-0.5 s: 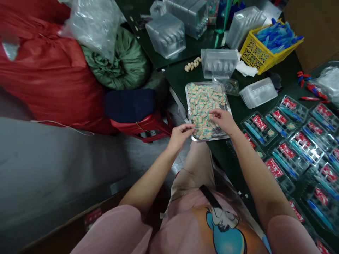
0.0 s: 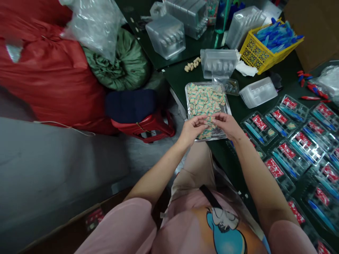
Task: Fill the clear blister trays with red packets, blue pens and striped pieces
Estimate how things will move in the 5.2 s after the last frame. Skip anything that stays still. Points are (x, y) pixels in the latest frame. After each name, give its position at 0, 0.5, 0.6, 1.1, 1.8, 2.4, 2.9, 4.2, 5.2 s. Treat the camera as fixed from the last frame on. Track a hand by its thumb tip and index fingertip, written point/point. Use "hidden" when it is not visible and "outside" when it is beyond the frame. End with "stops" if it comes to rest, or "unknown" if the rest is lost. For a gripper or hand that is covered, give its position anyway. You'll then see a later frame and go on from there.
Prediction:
small stack of beige and green striped pieces: (207, 121) (205, 121) (205, 120) (197, 119) (212, 119) (251, 116) (325, 102) (306, 103) (308, 113)
left hand: (209, 127)/(208, 118) (207, 125)/(205, 119) (206, 124)/(204, 118) (199, 122)/(198, 119) (208, 124)/(208, 120) (224, 120)/(219, 112) (225, 126)/(227, 122) (223, 117)/(226, 113) (202, 123)/(206, 122)
right hand: (211, 120)/(211, 118) (207, 124)/(205, 122) (206, 124)/(205, 122) (210, 118)/(208, 115) (210, 120)/(209, 120) (225, 119)/(223, 118) (314, 106)/(311, 106) (303, 106)/(299, 107) (218, 126)/(218, 125)

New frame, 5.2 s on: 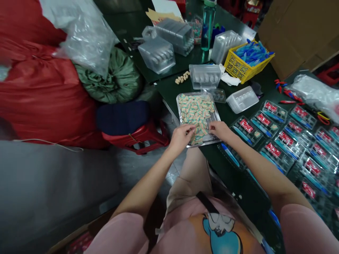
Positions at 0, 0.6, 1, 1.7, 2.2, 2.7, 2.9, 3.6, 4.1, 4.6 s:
small stack of beige and green striped pieces: (196, 127) (196, 127) (196, 126) (204, 127) (201, 125) (192, 129) (193, 129) (195, 128) (203, 127) (215, 120)
left hand: (194, 130)/(198, 128) (193, 130)/(197, 127) (194, 129)/(198, 125) (201, 131)/(205, 125) (197, 128)/(201, 125) (190, 131)/(193, 128) (191, 131)/(193, 128) (194, 130)/(196, 128) (203, 130)/(204, 127) (215, 124)/(210, 119)
right hand: (210, 131)/(209, 131) (207, 127)/(207, 124) (206, 128)/(205, 125) (207, 129)/(207, 128) (205, 129)/(204, 127) (207, 133)/(208, 132) (206, 134)/(204, 131) (207, 132)/(205, 132) (207, 129)/(205, 129) (216, 123)/(215, 120)

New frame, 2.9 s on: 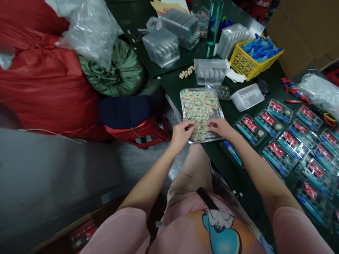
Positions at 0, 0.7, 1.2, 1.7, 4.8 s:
small stack of beige and green striped pieces: (195, 125) (198, 124) (207, 124) (237, 118) (310, 118)
left hand: (194, 127)/(196, 124) (197, 127)/(199, 124) (206, 126)/(207, 123) (218, 120)/(214, 116) unknown
right hand: (208, 130)/(207, 128) (209, 129)/(208, 129) (210, 125)/(209, 125) (219, 120)/(219, 117) (318, 118)/(314, 117)

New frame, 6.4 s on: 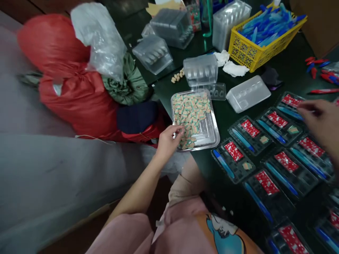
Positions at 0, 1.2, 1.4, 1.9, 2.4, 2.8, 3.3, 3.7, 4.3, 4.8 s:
small stack of beige and green striped pieces: hidden hidden (187, 125) (193, 130) (192, 129) (193, 129) (186, 133) (194, 138) stops
left hand: (182, 132)/(184, 128) (178, 123)/(183, 119) (184, 127)/(190, 126) (195, 136)/(195, 130) (191, 132)/(192, 128) (193, 132)/(192, 129) (189, 137)/(188, 134) (195, 143)/(195, 140) (192, 142)/(192, 140) (191, 145)/(190, 141)

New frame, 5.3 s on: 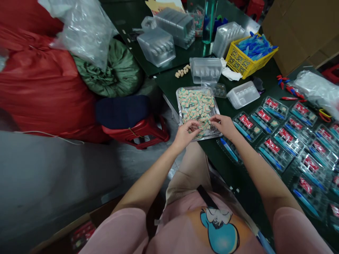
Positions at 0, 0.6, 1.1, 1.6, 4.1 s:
small stack of beige and green striped pieces: (200, 127) (194, 127) (203, 126) (207, 120) hidden
left hand: (201, 130)/(200, 126) (195, 130)/(194, 125) (203, 130)/(201, 127) (206, 124)/(203, 118) unknown
right hand: (210, 123)/(208, 122) (207, 125)/(208, 126) (206, 127)/(203, 127) (207, 123)/(208, 122) (331, 131)/(330, 128)

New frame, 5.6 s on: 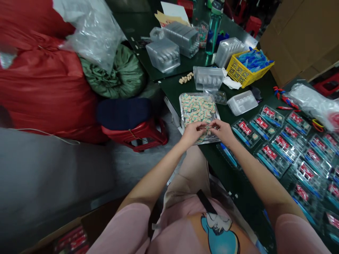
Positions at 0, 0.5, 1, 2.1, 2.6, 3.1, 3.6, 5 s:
small stack of beige and green striped pieces: (208, 127) (206, 126) (198, 128) (197, 129) (198, 130) (207, 129) (232, 125) outside
left hand: (206, 131)/(209, 125) (206, 129)/(208, 125) (197, 131)/(199, 128) (197, 132)/(198, 129) (199, 133)/(199, 129) (209, 132)/(207, 130) (232, 129)/(229, 121) unknown
right hand: (210, 129)/(209, 127) (207, 129)/(208, 126) (209, 138)/(209, 136) (212, 130)/(211, 128) (212, 129)/(212, 129) (211, 129)/(208, 129) (231, 128)/(234, 129) (338, 142)/outside

